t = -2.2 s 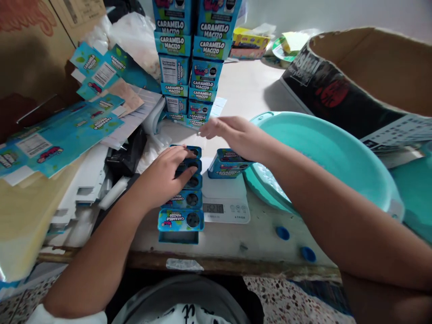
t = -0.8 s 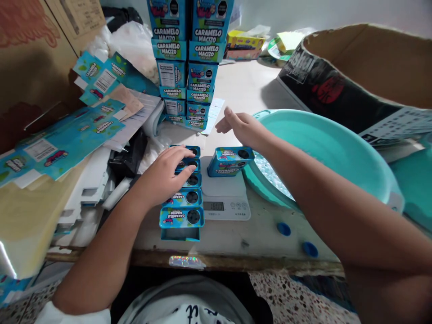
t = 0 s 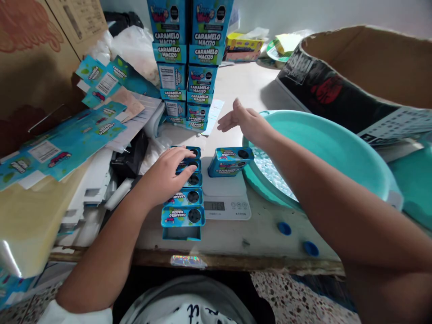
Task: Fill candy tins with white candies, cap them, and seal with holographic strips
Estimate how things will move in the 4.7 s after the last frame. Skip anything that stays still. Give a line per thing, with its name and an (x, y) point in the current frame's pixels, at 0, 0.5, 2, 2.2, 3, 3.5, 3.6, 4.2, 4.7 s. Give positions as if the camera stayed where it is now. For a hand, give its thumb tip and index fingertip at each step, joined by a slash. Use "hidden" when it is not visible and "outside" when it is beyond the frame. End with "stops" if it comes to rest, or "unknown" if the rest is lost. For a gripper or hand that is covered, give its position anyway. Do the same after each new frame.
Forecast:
left hand: (194, 165)/(196, 158) (194, 165)/(196, 158) (193, 165)/(196, 158) (193, 165)/(196, 159) (193, 165)/(196, 160) (192, 165)/(196, 160) (191, 165)/(196, 160) (196, 172)/(197, 171) (196, 169)/(199, 170)
right hand: (231, 88)/(215, 121) (232, 88)/(217, 123) (229, 92)/(218, 127) (230, 92)/(218, 127) (226, 96)/(217, 128) (222, 100)/(217, 129) (222, 100)/(217, 129) (217, 105)/(216, 129) (216, 110)/(216, 130)

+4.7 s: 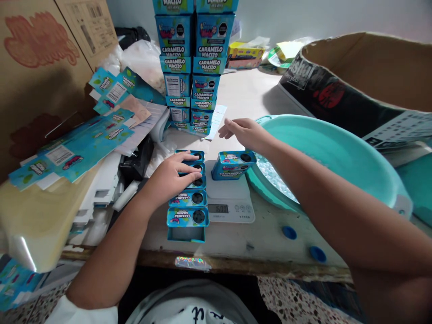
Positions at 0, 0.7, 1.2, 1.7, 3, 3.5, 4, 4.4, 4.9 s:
blue candy tin: (234, 165) (234, 165) (234, 165) (234, 165) (296, 104) (294, 107) (231, 155) (233, 165) (238, 164)
left hand: (200, 172)/(203, 173) (200, 172)/(203, 172) (199, 172)/(202, 172) (211, 165)/(208, 134) (300, 130)/(305, 137) (282, 115)/(303, 98) (236, 164)/(229, 147) (241, 177)/(234, 148) (241, 139)/(232, 149)
right hand: (219, 116)/(219, 135) (218, 117)/(219, 135) (220, 118)/(218, 134) (292, 97)/(265, 119) (313, 128)/(293, 124) (324, 125)/(289, 128) (330, 114)/(284, 127) (297, 122)/(270, 140) (253, 172)/(248, 167)

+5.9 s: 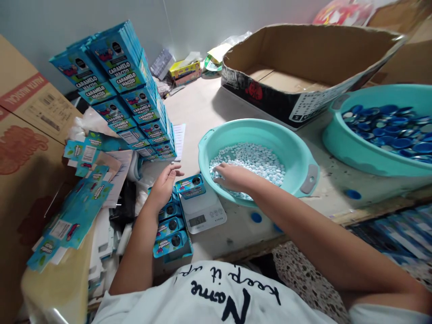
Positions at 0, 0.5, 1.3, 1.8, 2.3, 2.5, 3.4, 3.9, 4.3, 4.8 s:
right hand: (215, 178)/(213, 172) (218, 179)/(214, 173) (222, 177)/(217, 176) (224, 176)/(217, 175) (221, 171)/(215, 172) (216, 168)/(213, 170) (197, 157)/(195, 154) (216, 167)/(210, 164) stops

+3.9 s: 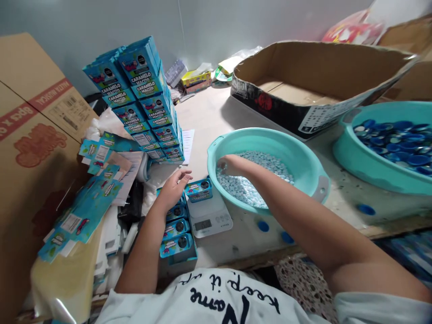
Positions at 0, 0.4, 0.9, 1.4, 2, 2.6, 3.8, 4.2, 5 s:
pinch of white candies: hidden hidden hidden hidden (208, 174) (204, 179) (206, 158) (204, 162) (204, 180)
right hand: (222, 173)/(217, 170) (221, 174)/(216, 170) (221, 174)/(219, 171) (223, 169)/(220, 168) (204, 179)/(209, 172) (202, 181)/(207, 174) (202, 159)/(207, 156) (201, 164)/(206, 160) (204, 181)/(202, 174)

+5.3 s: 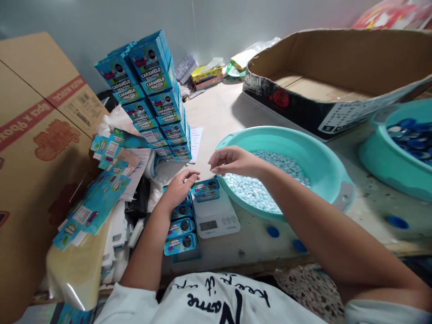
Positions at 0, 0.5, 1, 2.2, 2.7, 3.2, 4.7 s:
blue candy tin: (205, 190) (205, 190) (205, 190) (176, 206) (181, 267) (183, 274) (183, 279)
left hand: (197, 174)/(200, 175) (197, 175)/(200, 175) (196, 175)/(200, 175) (181, 216)/(173, 196) (181, 272)/(180, 255) (174, 288)/(177, 280) (178, 287)/(181, 277)
right hand: (210, 172)/(211, 167) (226, 144)/(226, 141) (225, 154)/(225, 159) (231, 171)/(233, 169) (272, 182)/(274, 166) (285, 246)/(283, 232) (265, 244)/(261, 244)

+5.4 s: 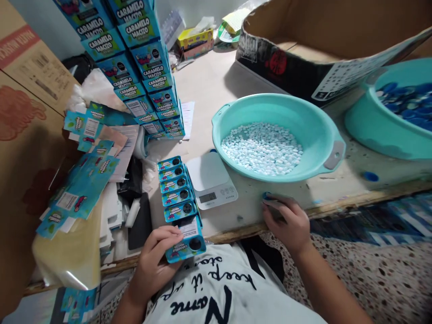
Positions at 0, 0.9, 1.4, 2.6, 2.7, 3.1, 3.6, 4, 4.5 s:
blue candy tin: (185, 242) (185, 233) (184, 228) (180, 227) (180, 227) (177, 224) hidden hidden hidden
left hand: (182, 249)/(183, 239) (179, 238)/(182, 231) (181, 232)/(179, 227) (181, 230)/(175, 227) (180, 230)/(174, 226) (169, 229)/(162, 202) (210, 204)/(216, 189) (214, 204)/(215, 193) (215, 207)/(216, 198)

